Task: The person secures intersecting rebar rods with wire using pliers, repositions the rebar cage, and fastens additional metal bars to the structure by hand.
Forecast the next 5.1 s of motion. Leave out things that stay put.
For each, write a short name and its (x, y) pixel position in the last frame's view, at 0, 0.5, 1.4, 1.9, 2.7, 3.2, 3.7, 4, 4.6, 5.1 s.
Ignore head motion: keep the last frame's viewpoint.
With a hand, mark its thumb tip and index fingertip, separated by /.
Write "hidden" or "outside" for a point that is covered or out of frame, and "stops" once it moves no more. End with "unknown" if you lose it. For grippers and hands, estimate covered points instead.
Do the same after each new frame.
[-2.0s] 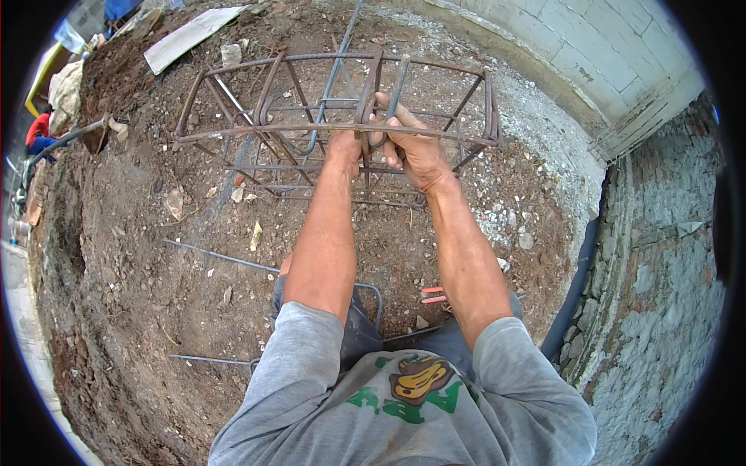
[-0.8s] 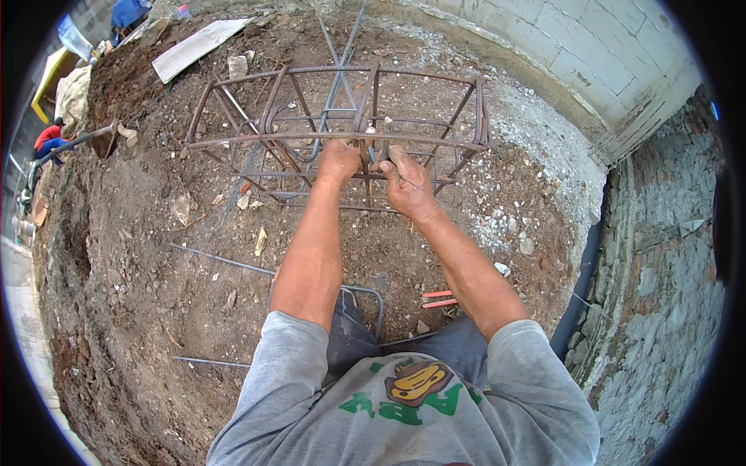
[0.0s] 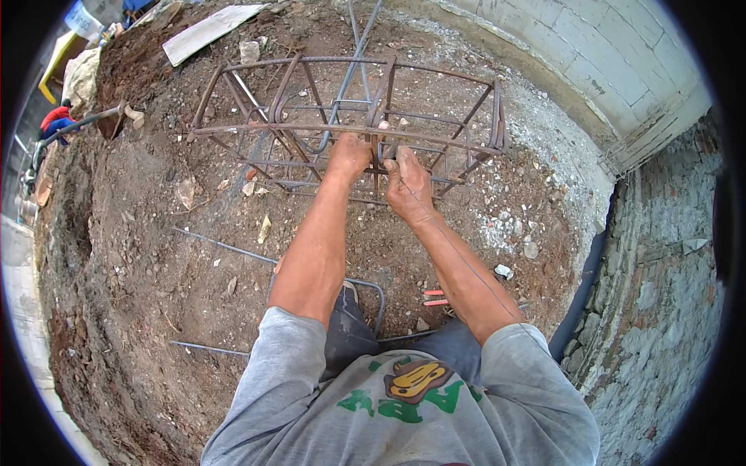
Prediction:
bent gray steel rod with hooked end: (379, 130) (379, 129) (368, 113) (373, 118) (373, 119) (374, 118) (373, 119) (373, 118) (368, 109) (371, 109)
thin tie wire: (459, 256) (461, 258) (457, 271) hidden hidden hidden hidden hidden hidden hidden
right hand: (388, 161)/(393, 153) (386, 159)/(389, 151) (375, 162)/(379, 136) (462, 202)/(439, 204) (406, 250)/(416, 239) (396, 256)/(391, 246) (424, 175)/(421, 154) (406, 150)/(401, 150) (371, 119)/(366, 126) (377, 112)/(367, 123)

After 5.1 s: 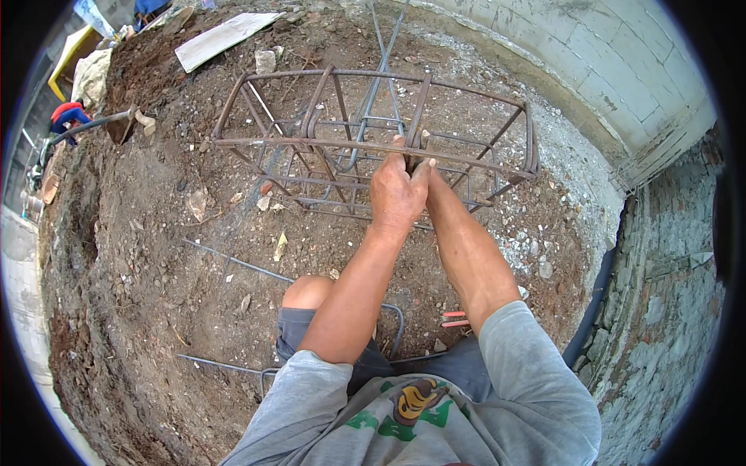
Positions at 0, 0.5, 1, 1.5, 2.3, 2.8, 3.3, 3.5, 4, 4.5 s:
rusty rectangular rebar cage: (371, 146) (370, 144) (372, 135) (370, 146) (369, 143) (369, 143) (362, 124) (362, 118) (365, 132) (373, 137)
bent gray steel rod with hooked end: (401, 130) (409, 137) (412, 124) (413, 130) (417, 143) (401, 122) (395, 117) (397, 113) (398, 123) (405, 129)
left hand: (426, 162)/(410, 163) (422, 157)/(406, 135) (421, 155)/(413, 118) (405, 136)/(408, 120) (412, 140)/(412, 139) (391, 147)/(392, 151) (388, 140)/(388, 148) (391, 137)/(391, 143) (403, 157)/(399, 158) (410, 160)/(408, 162)
right hand: (404, 132)/(395, 143) (391, 127)/(393, 137) (380, 125)/(382, 132) (389, 127)/(385, 132) (396, 131)/(389, 137) (373, 130)/(385, 144) (379, 127)/(379, 132) (385, 128)/(387, 132) (387, 132)/(400, 139) (397, 138)/(411, 142)

